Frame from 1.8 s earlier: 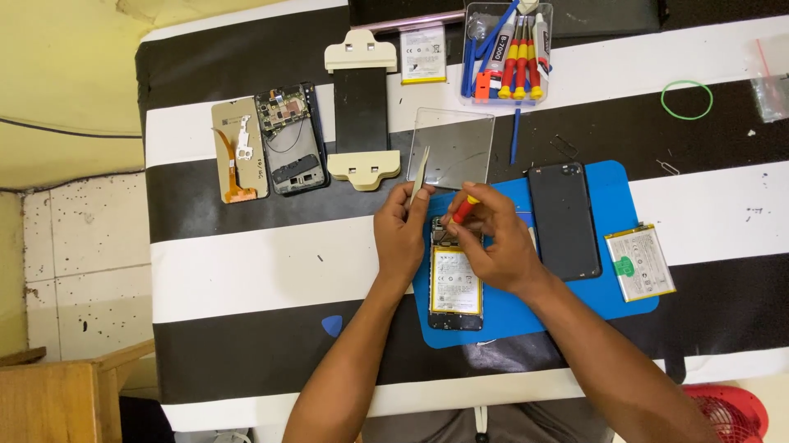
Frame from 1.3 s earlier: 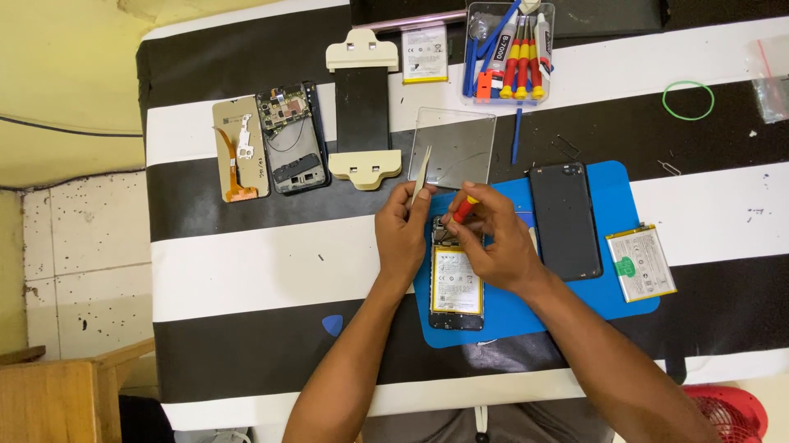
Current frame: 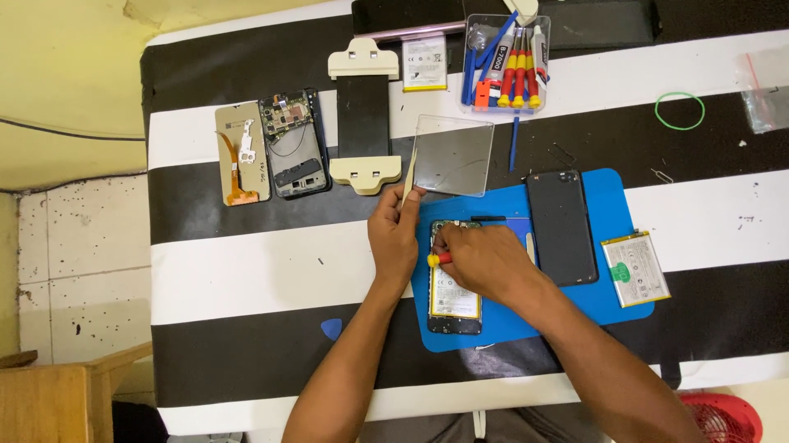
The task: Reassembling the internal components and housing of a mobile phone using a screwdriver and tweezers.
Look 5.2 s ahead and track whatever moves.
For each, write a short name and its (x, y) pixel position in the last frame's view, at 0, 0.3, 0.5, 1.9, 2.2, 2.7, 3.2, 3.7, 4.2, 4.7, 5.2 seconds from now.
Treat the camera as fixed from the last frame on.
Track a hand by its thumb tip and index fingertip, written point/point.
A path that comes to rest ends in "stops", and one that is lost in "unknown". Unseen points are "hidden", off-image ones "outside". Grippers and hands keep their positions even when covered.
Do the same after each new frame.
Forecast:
red and yellow screwdriver: (443, 258) (444, 259) (498, 236) (506, 197) (513, 195) (503, 200) (499, 202) (499, 202) (497, 198) (502, 204) (496, 203)
metal tweezers: (408, 178) (409, 179) (410, 178) (435, 191) (437, 192) stops
left hand: (413, 191)/(424, 192) (413, 191)/(425, 192) (414, 193)/(426, 194) (433, 204)/(445, 200) (435, 205)/(447, 201) stops
right hand: (445, 262)/(447, 245) (450, 262)/(450, 247) (497, 246)/(492, 223) (499, 204)/(523, 168) (505, 202)/(526, 170) (495, 204)/(515, 177) (499, 208)/(500, 177) (486, 212)/(503, 179) (481, 219)/(501, 172) (503, 204)/(501, 179) (487, 213)/(495, 182)

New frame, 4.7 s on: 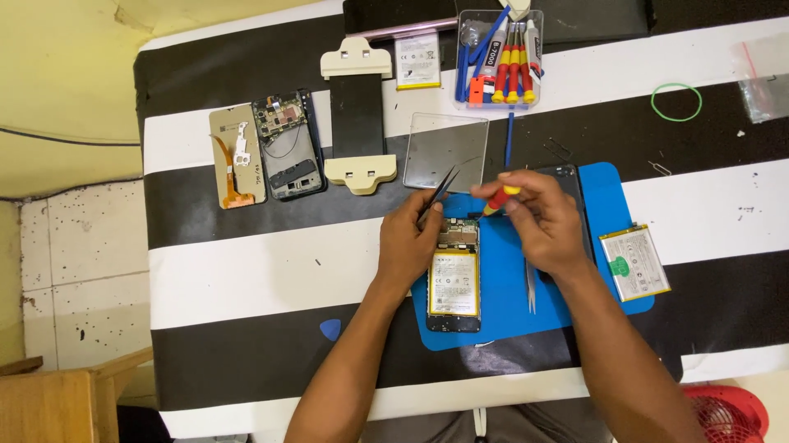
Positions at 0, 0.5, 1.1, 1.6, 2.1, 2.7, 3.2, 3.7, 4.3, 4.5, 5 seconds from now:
red and yellow screwdriver: (498, 199) (492, 199) (493, 192) (504, 186) (500, 216) (498, 187) (505, 193) (508, 192) (515, 213) (508, 194) hidden
right hand: (499, 200)/(496, 175) (483, 210)/(490, 178) (485, 207)/(494, 163) (491, 202)/(518, 147) (492, 224)/(482, 200) (478, 227)/(479, 223) (476, 225)/(483, 225) (487, 229)/(483, 225) (517, 210)/(521, 206) (495, 232)/(494, 228) (496, 229)/(496, 228)

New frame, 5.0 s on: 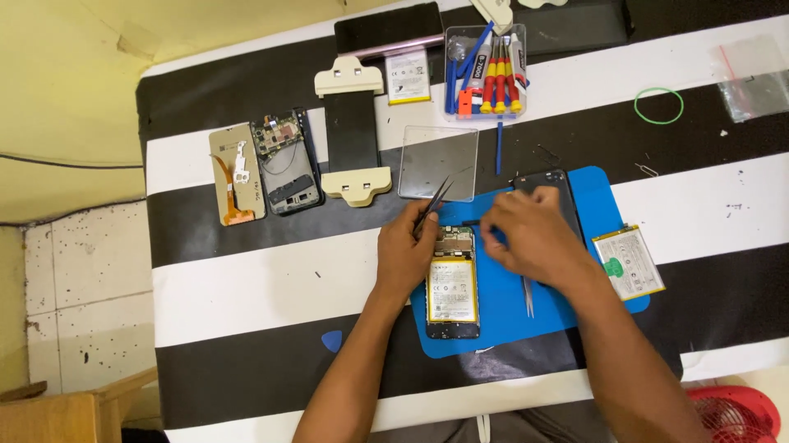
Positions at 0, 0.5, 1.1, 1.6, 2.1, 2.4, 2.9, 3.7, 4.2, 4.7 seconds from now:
red and yellow screwdriver: hidden hidden (511, 200) (492, 196) (474, 205) (472, 207) (459, 220) (469, 216) (466, 223) (470, 217)
metal tweezers: (434, 202) (462, 216) (428, 199) stops
black phone back cover: (551, 182) (551, 182) (524, 172) (542, 222) stops
left hand: (433, 217)/(442, 208) (457, 231)/(462, 211) (423, 209)/(429, 205) (423, 214)/(431, 212) (426, 214)/(434, 210) stops
right hand: (492, 236)/(492, 235) (490, 217)/(489, 203) (509, 207)/(502, 178) (486, 212)/(505, 165) (466, 222)/(486, 177) (464, 225)/(484, 177) (463, 231)/(460, 198) (469, 222)/(470, 193) (453, 226)/(454, 207) (459, 227)/(473, 197)

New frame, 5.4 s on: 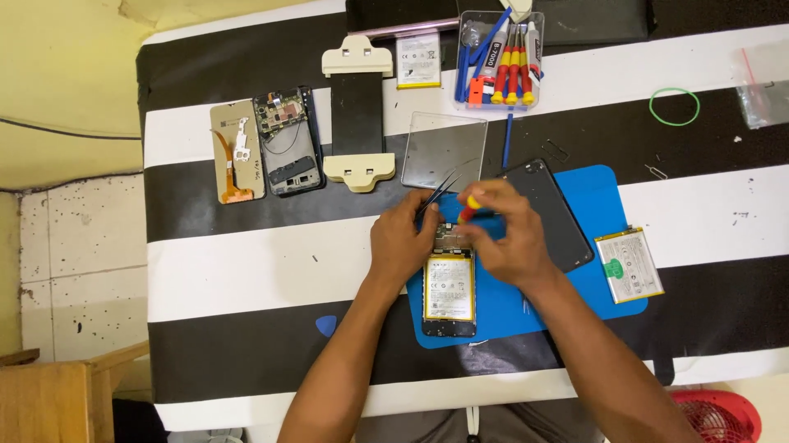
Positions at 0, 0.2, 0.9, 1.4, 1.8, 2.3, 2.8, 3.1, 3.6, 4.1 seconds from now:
red and yellow screwdriver: (467, 212) (469, 206) (467, 208) (464, 215) (468, 213) (471, 210) (475, 201) (502, 186) (470, 233) (456, 237)
right hand: (465, 216)/(477, 190) (469, 212)/(475, 187) (467, 215)/(471, 187) (455, 229)/(459, 196) (461, 230)/(469, 189) (468, 221)/(478, 188) (473, 212)/(478, 173) (493, 203)/(519, 155) (472, 234)/(463, 224) (457, 244)/(464, 227)

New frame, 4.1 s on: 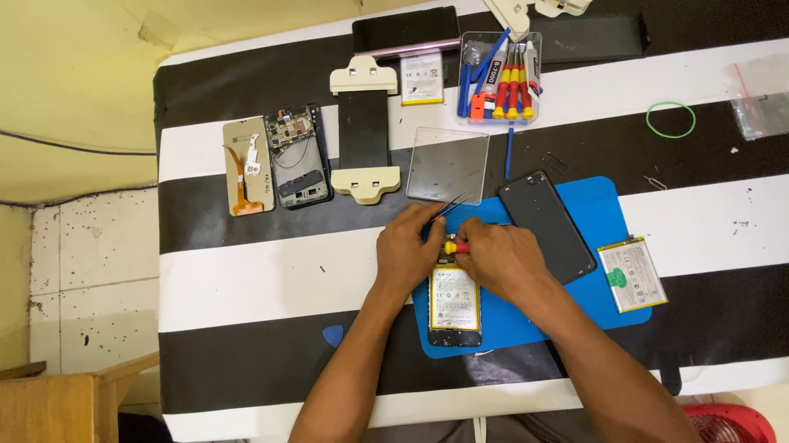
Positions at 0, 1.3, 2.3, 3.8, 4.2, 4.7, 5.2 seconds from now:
red and yellow screwdriver: (460, 247) (474, 246) (547, 200) (466, 221) (473, 215) (486, 218) (451, 232)
right hand: (461, 255)/(468, 237) (477, 249)/(466, 232) (529, 212)/(526, 196) (453, 229)/(466, 203) (464, 227)/(482, 197) (470, 221)/(501, 198) (444, 239)/(441, 217)

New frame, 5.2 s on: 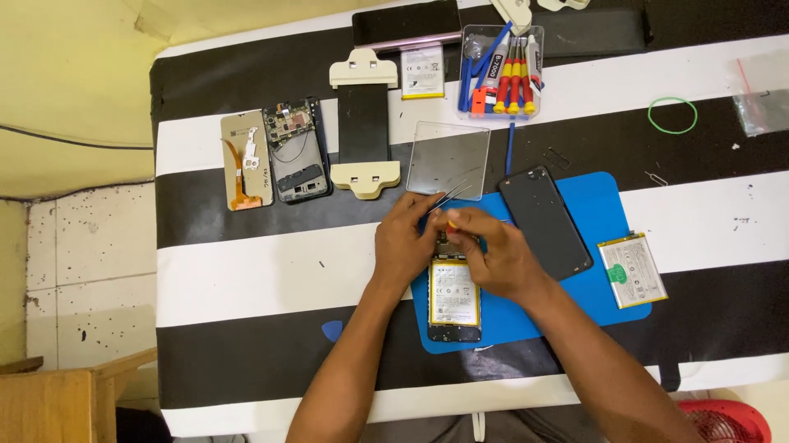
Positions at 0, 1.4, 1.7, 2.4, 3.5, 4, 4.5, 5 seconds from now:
red and yellow screwdriver: (451, 228) (454, 225) (460, 218) (461, 221) (461, 217) (457, 220) (468, 205) (480, 212)
metal tweezers: (445, 198) (409, 185) (423, 192) (427, 192) stops
left hand: (438, 210)/(444, 194) (404, 201)/(414, 197) (419, 205)/(424, 197) stops
right hand: (444, 234)/(441, 212) (454, 231)/(452, 205) (462, 226)/(462, 197) (468, 222)/(459, 201) (454, 232)/(460, 196) (458, 229)/(459, 201) (462, 222)/(481, 178) (473, 226)/(471, 198)

